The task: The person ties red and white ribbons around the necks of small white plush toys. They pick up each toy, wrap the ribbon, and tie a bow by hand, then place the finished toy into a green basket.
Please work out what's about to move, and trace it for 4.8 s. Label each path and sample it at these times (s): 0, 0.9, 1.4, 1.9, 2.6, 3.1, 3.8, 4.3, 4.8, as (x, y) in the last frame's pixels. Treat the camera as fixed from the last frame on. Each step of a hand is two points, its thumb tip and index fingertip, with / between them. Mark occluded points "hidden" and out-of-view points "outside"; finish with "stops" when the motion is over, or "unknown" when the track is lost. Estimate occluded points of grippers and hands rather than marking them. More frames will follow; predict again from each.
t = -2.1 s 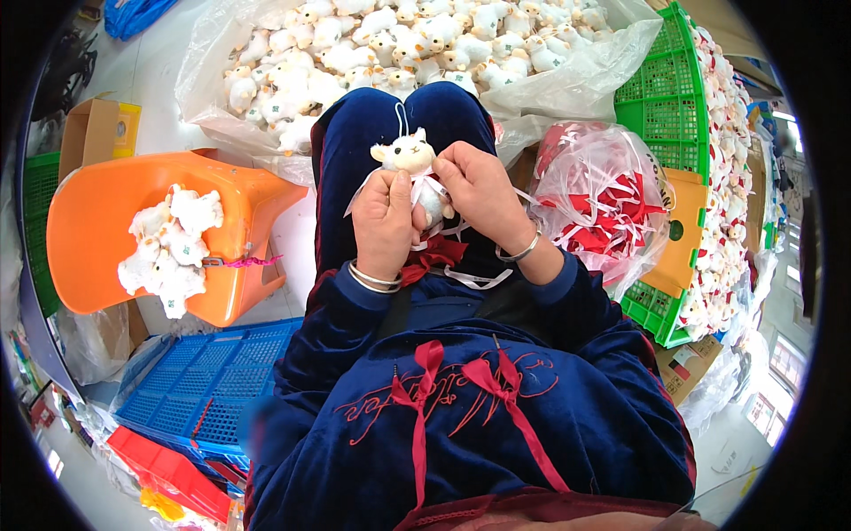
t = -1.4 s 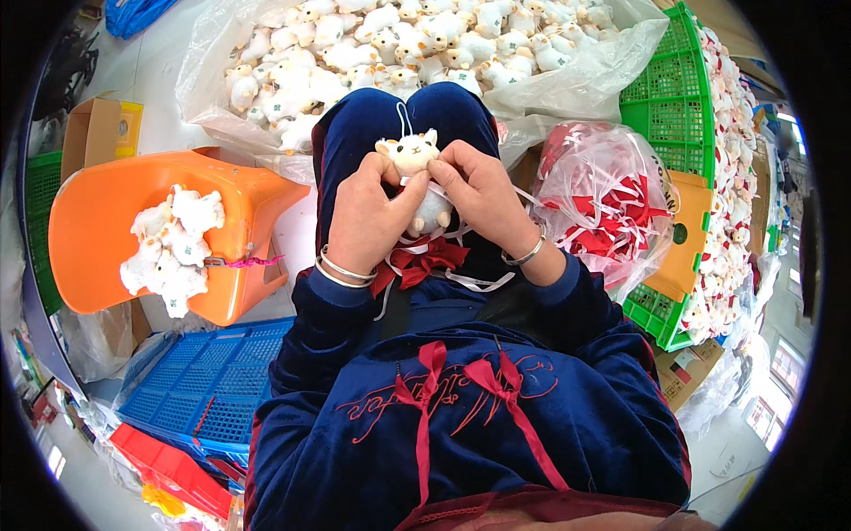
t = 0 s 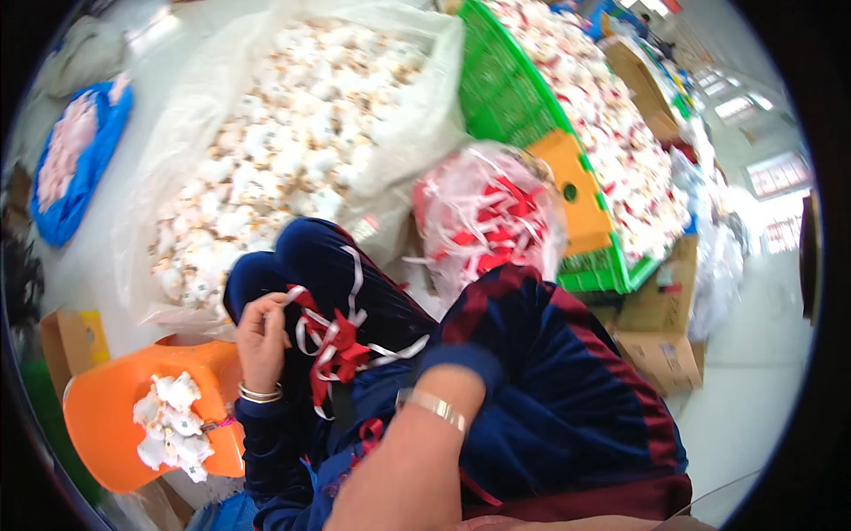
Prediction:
left hand: (274, 308)/(280, 303) (90, 298)/(95, 300) (164, 262)/(173, 268) (222, 290)/(230, 296) (205, 295)/(212, 303) (249, 487)/(250, 476) (302, 397)/(303, 390) (239, 415)/(240, 413) (180, 396)/(164, 379)
right hand: outside outside (396, 402)/(369, 382) (391, 389)/(367, 368) (346, 523)/(296, 514) (451, 350)/(431, 341) (353, 276)/(351, 270) (347, 270)/(340, 263) (312, 260)/(316, 264)

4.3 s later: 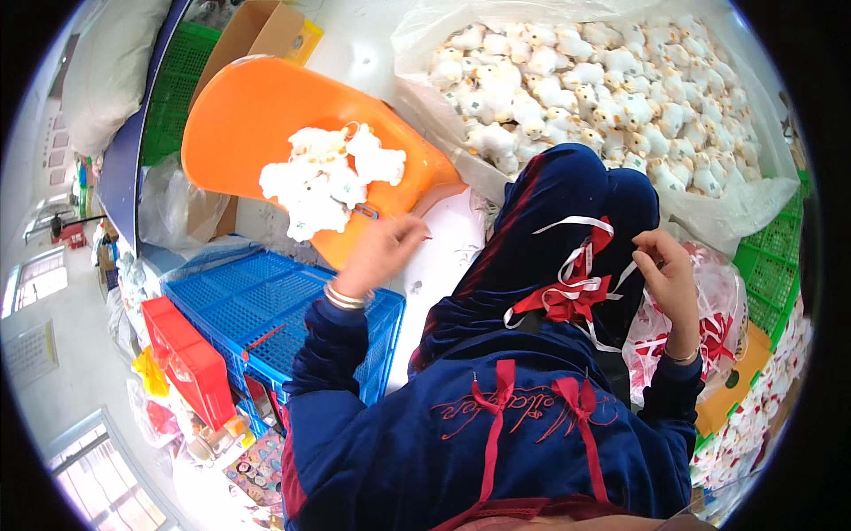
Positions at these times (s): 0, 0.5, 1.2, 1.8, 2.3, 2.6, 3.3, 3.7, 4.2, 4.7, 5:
small white plush sheep: (376, 158) (374, 149) (590, 258) (598, 274) (598, 364) (600, 381) (614, 282) (595, 318) (592, 337) (607, 326) (602, 328)
red and white ribbon: hidden (612, 245) (619, 230) (612, 220) (640, 271) (586, 302) (617, 225) (587, 257) (595, 260) (589, 186) (599, 272)
left hand: (419, 235)/(420, 234) (366, 160)/(369, 134) (578, 283)/(580, 247) (596, 291)/(585, 245) (557, 376)/(605, 345) (581, 368)/(606, 359) (580, 331)/(604, 323) (579, 279)/(606, 258) (577, 289)/(575, 281) (565, 208)/(566, 199) (562, 299)/(578, 288)
right hand: (637, 256)/(638, 244) (637, 223)/(631, 226) (636, 253)/(641, 254) (612, 235)/(619, 226) (645, 281)/(640, 268) (571, 400)/(572, 349) (594, 290)/(611, 256) (575, 323)/(578, 287) (573, 350)/(571, 313) (582, 342)/(591, 296) (577, 348)/(587, 296)

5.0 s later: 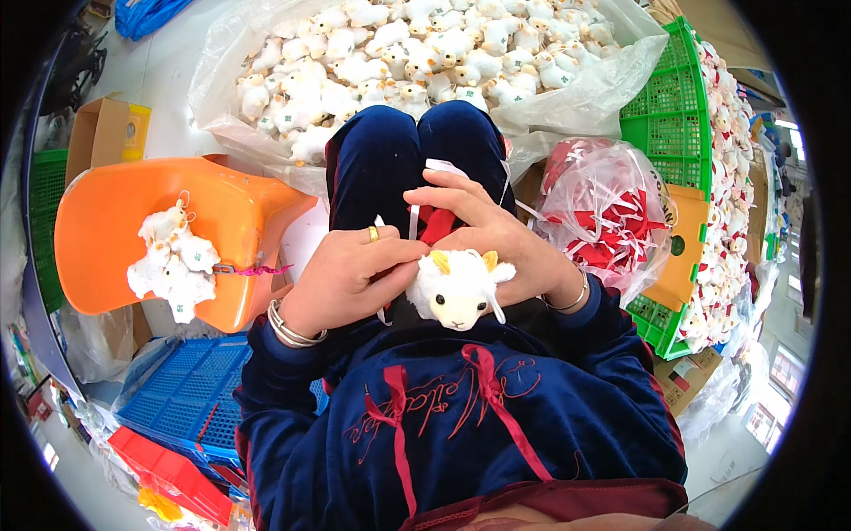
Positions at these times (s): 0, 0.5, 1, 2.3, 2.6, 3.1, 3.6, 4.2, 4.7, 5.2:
small white plush sheep: (455, 287) (427, 248) (410, 208) (427, 173) (428, 172) (426, 170) (429, 164) (427, 170) (430, 165) (434, 163)
red and white ribbon: (437, 226) (439, 168) (447, 185) (455, 173) (463, 191) (458, 173) (453, 171) (437, 177) stops
left hand: (411, 272)/(422, 253) (440, 289)/(430, 236) (410, 227)/(407, 188) (424, 188)/(394, 191) (428, 184)/(396, 184) (422, 185)/(388, 192) (427, 181)/(412, 185) (423, 160)/(426, 165) (436, 166)/(442, 161) (439, 159)/(436, 153)
right hand: (453, 312)/(430, 258) (426, 297)/(412, 206) (443, 193)/(438, 189) (469, 171)/(468, 169) (472, 191)/(472, 187) (468, 174)/(470, 179) (448, 173)/(453, 166) (440, 172)/(438, 167) (434, 170)/(427, 160) (446, 159)/(438, 144)

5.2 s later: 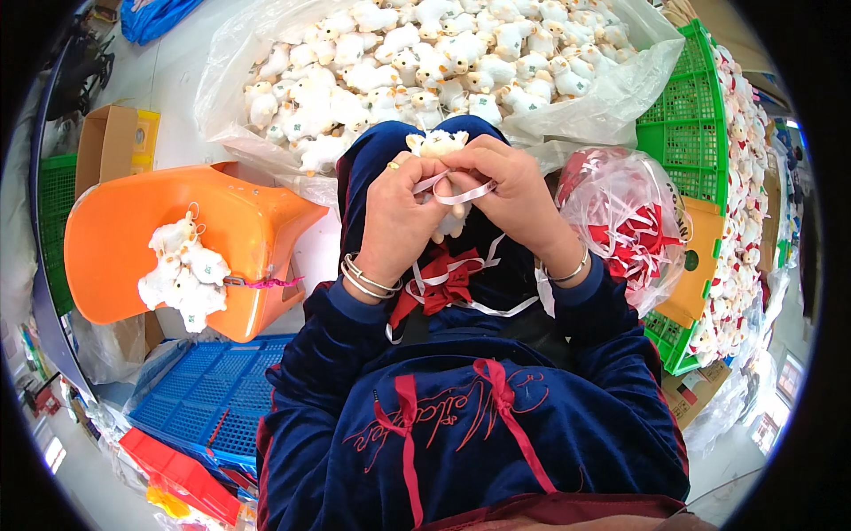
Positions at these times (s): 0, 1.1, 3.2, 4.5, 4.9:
red and white ribbon: (452, 195) (446, 197) (451, 171) (447, 178) (449, 182)
right hand: (457, 179)/(448, 164) (451, 174)/(456, 166) (472, 160)/(479, 165) (456, 168)/(457, 158) (461, 182)/(465, 174)

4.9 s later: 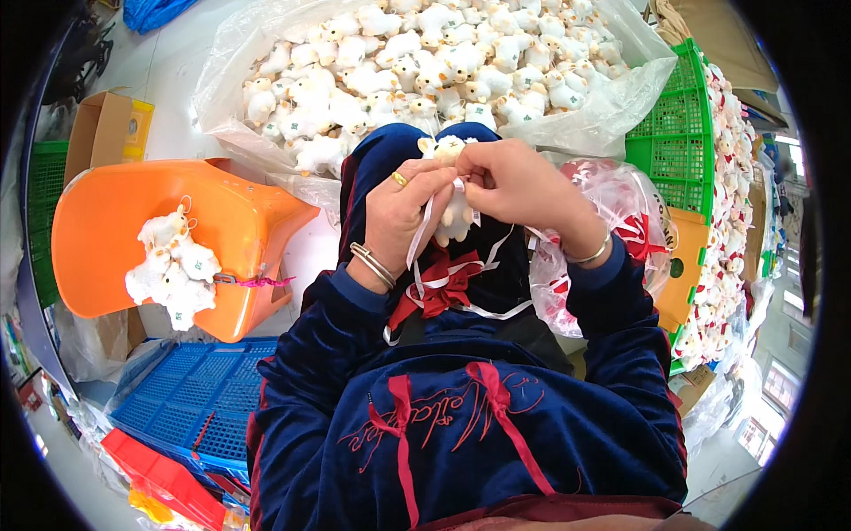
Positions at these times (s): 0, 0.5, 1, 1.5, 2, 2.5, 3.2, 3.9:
small white plush sheep: (452, 194) (452, 188) (454, 189) (451, 176) (450, 181) (453, 184) (459, 187) (462, 187)
left hand: (452, 186)/(454, 172) (443, 191)/(441, 179) (428, 198)/(422, 196) (445, 218)/(458, 206) (452, 196)/(447, 194) (452, 193)/(445, 188) (459, 186)/(460, 177) (466, 187)/(467, 176)
right hand: (464, 185)/(467, 178) (489, 156)/(486, 166) (473, 171)/(479, 165) (450, 192)/(455, 181) (460, 188)/(457, 175) (461, 181)/(460, 180) (477, 172)/(470, 174) (480, 170)/(475, 169)

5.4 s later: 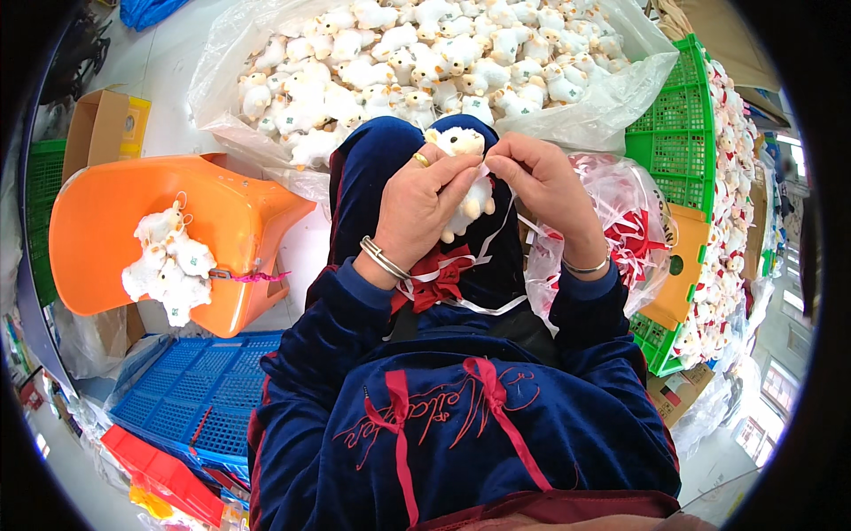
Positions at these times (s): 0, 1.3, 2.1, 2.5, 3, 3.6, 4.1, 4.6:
right hand: (488, 162)/(490, 166) (489, 173)/(495, 177) (507, 165)/(501, 197) (513, 172)/(512, 173) (486, 274)/(489, 263) (491, 150)/(479, 168) (476, 158)/(485, 151) (485, 170)/(482, 161)

